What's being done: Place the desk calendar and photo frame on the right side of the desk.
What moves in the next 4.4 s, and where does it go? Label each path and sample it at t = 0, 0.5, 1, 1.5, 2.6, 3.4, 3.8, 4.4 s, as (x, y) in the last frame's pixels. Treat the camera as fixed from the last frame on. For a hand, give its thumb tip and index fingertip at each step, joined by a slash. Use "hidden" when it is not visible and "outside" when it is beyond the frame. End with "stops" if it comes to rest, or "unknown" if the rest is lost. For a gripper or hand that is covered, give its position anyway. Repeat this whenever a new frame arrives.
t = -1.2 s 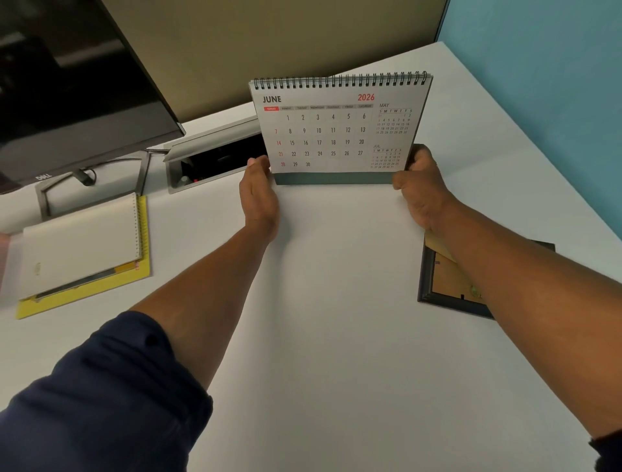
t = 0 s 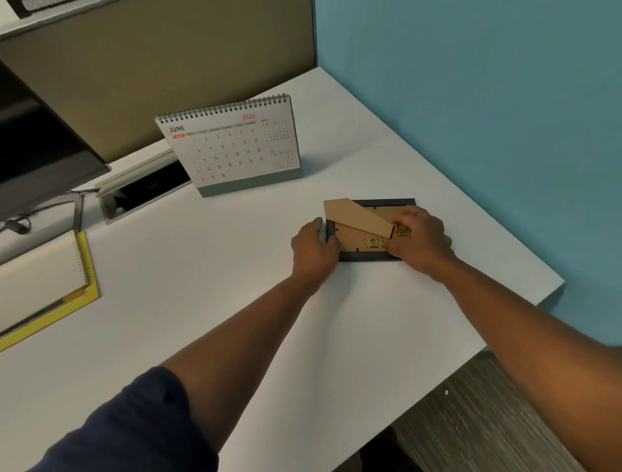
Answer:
black photo frame with flower picture: (371, 230) (371, 233) (373, 238) (363, 224) (357, 216) (368, 150) (365, 129) (365, 130)
left hand: (332, 240)/(330, 224) (337, 222)/(325, 202) (360, 216)/(362, 212) (338, 192)/(337, 197) (312, 180)/(341, 197) (367, 198)/(329, 155) (373, 178)/(324, 141) (374, 176)/(322, 142)
right hand: (383, 247)/(390, 222) (383, 246)/(390, 227) (384, 242)/(388, 233) (414, 192)/(391, 195) (370, 225)/(368, 203) (378, 168)/(376, 143) (375, 150)/(373, 126) (374, 149)/(374, 127)

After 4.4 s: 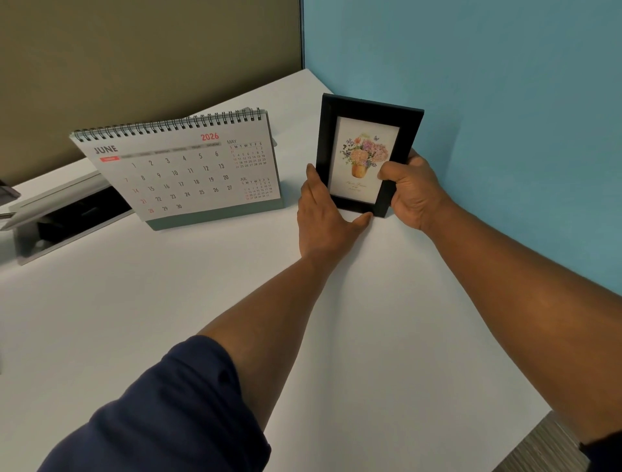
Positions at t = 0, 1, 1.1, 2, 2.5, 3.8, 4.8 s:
spiral-bound desk calendar: (191, 170) (191, 170) (191, 170) (195, 168) (203, 157) (215, 143) (217, 144)
black photo frame with flower picture: (364, 158) (364, 134) stops
left hand: (372, 212)/(309, 167) (362, 196)/(309, 155) (359, 204)/(308, 163) (200, 230)/(146, 209) (199, 212)/(162, 191) (205, 196)/(163, 175) (214, 224)/(150, 184)
right hand: (373, 180)/(374, 153) (375, 173)/(396, 136) (377, 182)/(413, 148) (271, 221)/(271, 182) (270, 205)/(274, 181) (284, 193)/(286, 162) (280, 213)/(295, 168)

